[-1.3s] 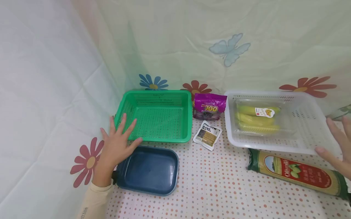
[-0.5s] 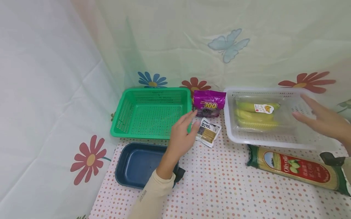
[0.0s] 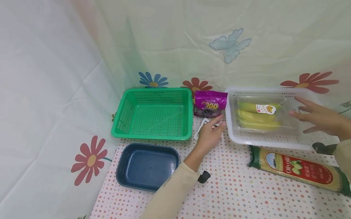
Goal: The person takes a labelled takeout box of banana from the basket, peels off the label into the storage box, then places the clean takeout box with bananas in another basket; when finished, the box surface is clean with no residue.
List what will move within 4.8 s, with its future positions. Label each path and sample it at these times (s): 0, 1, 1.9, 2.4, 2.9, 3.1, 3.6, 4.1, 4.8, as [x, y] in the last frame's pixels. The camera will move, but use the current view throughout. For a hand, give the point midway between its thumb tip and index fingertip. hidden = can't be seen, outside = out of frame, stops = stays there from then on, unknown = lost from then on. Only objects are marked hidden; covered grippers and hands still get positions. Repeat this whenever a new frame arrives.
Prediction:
clear plastic box of bananas: [263, 115] [263, 115] hidden hidden hidden [271, 142] [267, 151] [250, 160] [224, 172]
white banana label sticker: [266, 109] [266, 109] hidden hidden hidden [274, 134] [268, 143] [250, 153] [224, 165]
left hand: [232, 118] [239, 121] [240, 122] [240, 122] [239, 122] [237, 123] [226, 122] [217, 133] [200, 147]
right hand: [302, 105] [295, 110] unknown

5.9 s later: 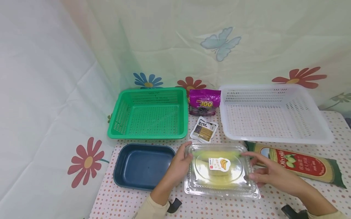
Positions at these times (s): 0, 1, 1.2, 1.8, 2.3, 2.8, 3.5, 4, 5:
left hand: [200, 146] [203, 144] [205, 144] [208, 145] stops
right hand: [253, 162] [249, 159] [249, 158] [225, 154] [216, 156] [217, 156] stops

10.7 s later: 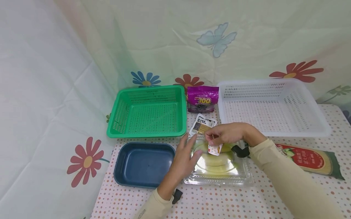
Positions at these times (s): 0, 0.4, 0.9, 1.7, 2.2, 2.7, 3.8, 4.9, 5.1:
white banana label sticker: [215, 149] [202, 151] [174, 152] [143, 162] [138, 162] [134, 162] [133, 165] stops
left hand: [206, 141] [188, 141] [144, 139] [121, 148] [129, 150] stops
right hand: [218, 145] [205, 145] [178, 150] [148, 159] [143, 157] [140, 160] [139, 164] stops

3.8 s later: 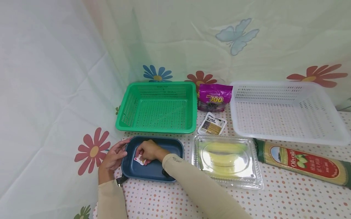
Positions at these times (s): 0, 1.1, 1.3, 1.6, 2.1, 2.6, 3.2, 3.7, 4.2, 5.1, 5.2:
left hand: [137, 147] [137, 147] [137, 147] [136, 147] [137, 147] [137, 147] [137, 147] [136, 147] [136, 142] [207, 151] [208, 152]
right hand: [146, 159] [145, 157] [145, 157] [145, 156] [145, 155] [152, 157] [163, 161] [191, 154] [236, 150] [257, 155] [257, 157]

